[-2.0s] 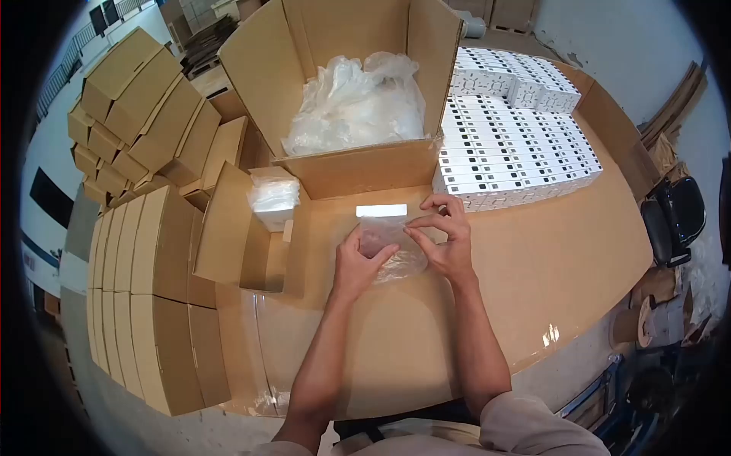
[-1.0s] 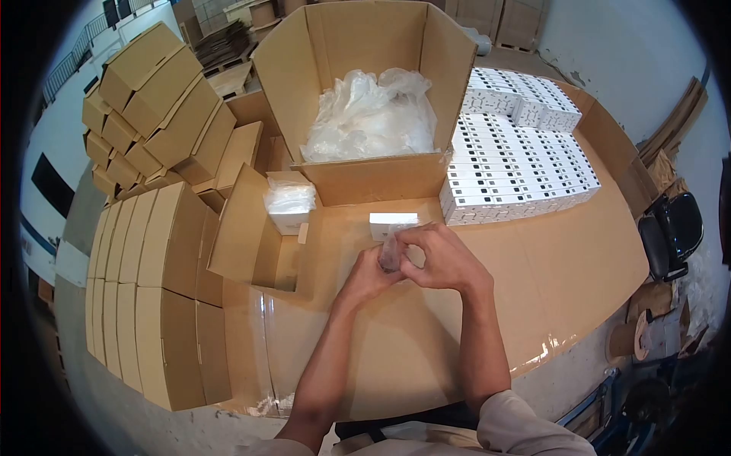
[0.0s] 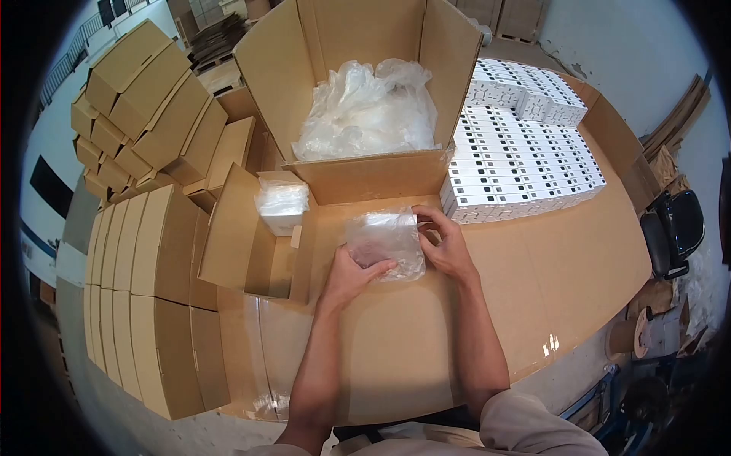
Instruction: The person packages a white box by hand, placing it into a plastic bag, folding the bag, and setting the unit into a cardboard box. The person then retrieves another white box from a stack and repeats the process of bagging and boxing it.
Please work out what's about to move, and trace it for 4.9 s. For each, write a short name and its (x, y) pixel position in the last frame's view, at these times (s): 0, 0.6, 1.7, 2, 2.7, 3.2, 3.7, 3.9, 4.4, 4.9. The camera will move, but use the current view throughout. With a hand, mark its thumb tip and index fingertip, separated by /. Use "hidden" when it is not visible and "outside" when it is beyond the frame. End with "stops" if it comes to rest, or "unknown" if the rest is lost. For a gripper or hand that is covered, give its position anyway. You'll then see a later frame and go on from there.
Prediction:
small white box with red logo: (391, 225) (421, 189) (405, 227) (403, 232) (388, 222) (389, 229) (387, 237) (389, 244) (391, 251) (390, 244)
left hand: (396, 263)/(388, 251) (402, 276)/(395, 255) (401, 274)/(390, 253) (401, 267)/(391, 243) (371, 234)/(370, 227) (373, 235)/(373, 230) (372, 233)/(372, 228) (373, 233)/(373, 228) (360, 229)/(368, 231) (354, 227)/(365, 228)
right hand: (416, 234)/(411, 212) (445, 207)/(460, 193) (433, 217)/(438, 211) (429, 218)/(432, 212) (405, 232)/(411, 202) (406, 234)/(409, 206) (406, 232)/(404, 214) (407, 230)/(406, 222) (410, 226)/(409, 224) (403, 242)/(409, 201)

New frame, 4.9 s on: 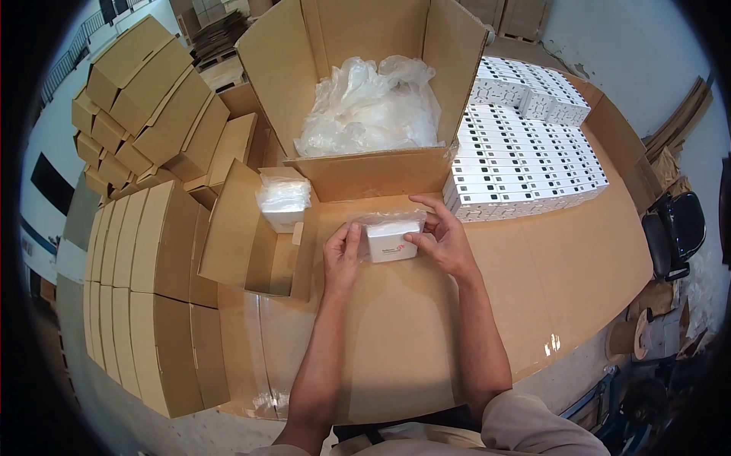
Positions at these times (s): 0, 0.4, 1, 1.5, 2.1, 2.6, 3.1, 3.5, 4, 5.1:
left hand: (357, 225)/(367, 225) (383, 238)/(382, 232) (375, 232)/(366, 237) stops
right hand: (405, 240)/(412, 199) (409, 234)/(410, 236) (411, 231)/(423, 233) (408, 251)/(400, 241) (404, 247)/(396, 231) (405, 249)/(398, 232) stops

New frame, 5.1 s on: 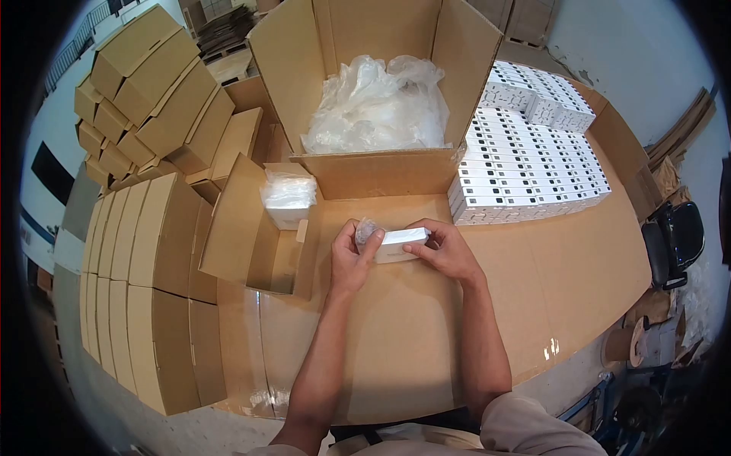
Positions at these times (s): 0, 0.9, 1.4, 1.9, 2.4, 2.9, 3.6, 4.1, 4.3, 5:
small white box with red logo: (401, 243) (400, 244) (397, 243) (382, 212) (287, 195) (276, 212) (283, 221) stops
clear plastic bag: (392, 241) (395, 244) (394, 243) (371, 208) (278, 192) (270, 210) (280, 216) stops
left hand: (380, 231)/(373, 233) (396, 252)/(385, 239) (393, 251)/(378, 234) (377, 330)/(360, 298) (379, 344)/(363, 310) (378, 343)/(363, 311) (380, 340)/(367, 308) (393, 267)/(380, 237) (398, 243)/(384, 212) (398, 246)/(383, 212)
right hand: (405, 247)/(405, 236) (413, 249)/(408, 229) (411, 247)/(408, 233) (402, 223)/(406, 206) (310, 202)/(306, 190) (297, 210)/(286, 201) (298, 219)/(295, 215) (413, 237)/(408, 221) (504, 185)/(501, 173) (555, 124)/(552, 103)

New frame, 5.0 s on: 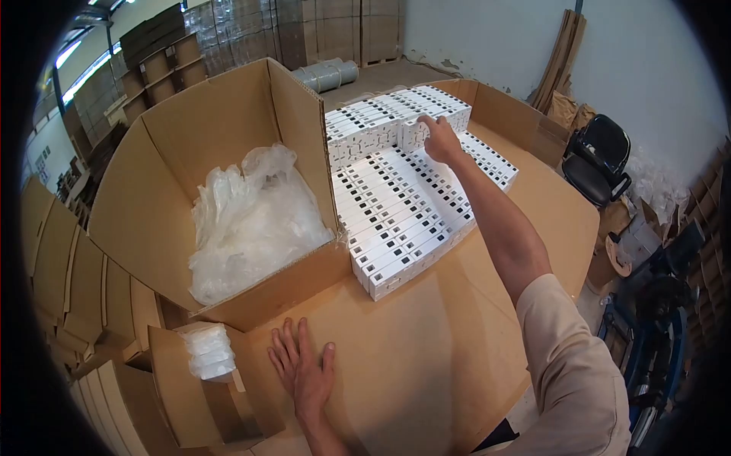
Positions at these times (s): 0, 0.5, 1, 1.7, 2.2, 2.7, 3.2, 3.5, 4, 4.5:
small white box with red logo: (418, 135) (419, 135) (430, 161) (338, 327) (318, 341) (309, 330) (317, 335) (318, 335) (317, 343) (317, 343)
left hand: (331, 350)/(300, 324) (331, 348)/(301, 322) (329, 351)/(301, 325) (317, 353)/(295, 336) (289, 343)/(292, 333) (298, 346)/(285, 331) (304, 352)/(293, 337) (304, 355)/(290, 337) (231, 317)/(214, 300) (221, 254)/(213, 237)
right hand: (431, 141)/(420, 122) (436, 135)/(425, 123) (445, 163)/(444, 148) (351, 325)/(350, 311) (340, 343)/(335, 329) (340, 333)/(339, 325) (345, 335)/(348, 324) (345, 334)/(349, 322) (360, 333)/(350, 317) (357, 331)/(348, 316)

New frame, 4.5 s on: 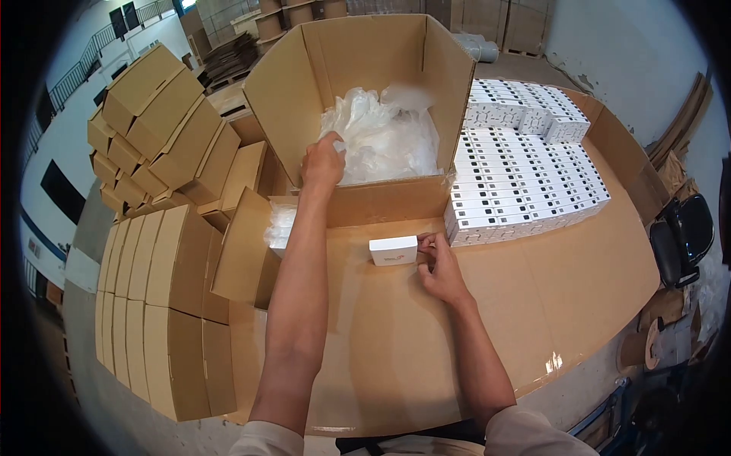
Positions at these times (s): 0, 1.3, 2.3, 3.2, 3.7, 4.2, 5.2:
clear plastic bag: (339, 146) (329, 105) (392, 281) (404, 288) (403, 279) (398, 276) (403, 268)
left hand: (341, 154)/(339, 138) (302, 88)/(305, 96) (357, 269)/(363, 269) (375, 266)/(373, 261) (377, 265)/(380, 269) (391, 274)/(390, 272) (352, 263)/(359, 268)
right hand: (425, 263)/(425, 246) (423, 264)/(424, 247) (408, 280)/(413, 277) (422, 262)/(427, 270) (427, 252)/(429, 268) (422, 254)/(421, 257) (430, 255)/(430, 271)

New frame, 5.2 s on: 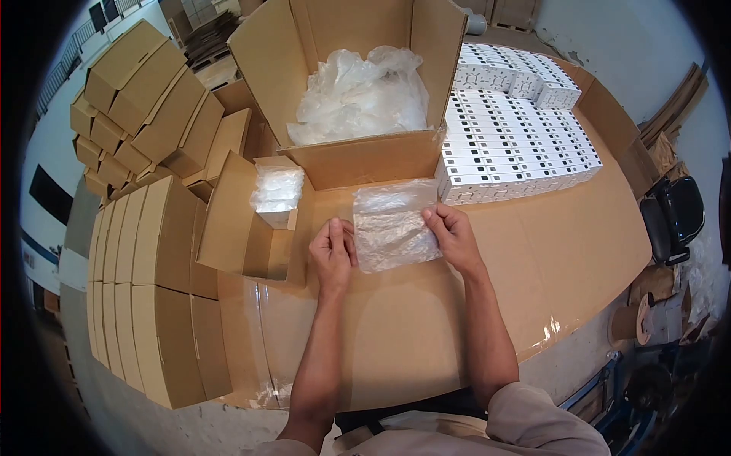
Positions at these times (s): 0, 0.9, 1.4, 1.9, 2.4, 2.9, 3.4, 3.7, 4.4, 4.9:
clear plastic bag: (395, 226) (394, 219) (389, 248) (387, 244) (386, 247) (387, 246) (392, 258) (387, 250) (390, 246) (383, 241)
left hand: (342, 222)/(349, 228) (379, 240)/(383, 244) (355, 222)/(364, 228) (364, 224)/(365, 226) (387, 239)/(371, 224) (387, 243)/(375, 228) (396, 255)/(390, 238) (400, 263)/(390, 246) (395, 258)/(383, 240) (389, 254)/(378, 236)
right hand: (423, 210)/(424, 228) (420, 209)/(413, 222) (398, 222)/(400, 232) (406, 211)/(403, 218) (400, 226)/(402, 214) (401, 235)/(402, 226) (398, 243)/(399, 235) (397, 241)/(398, 236) (429, 201)/(425, 187) (400, 216)/(397, 199)

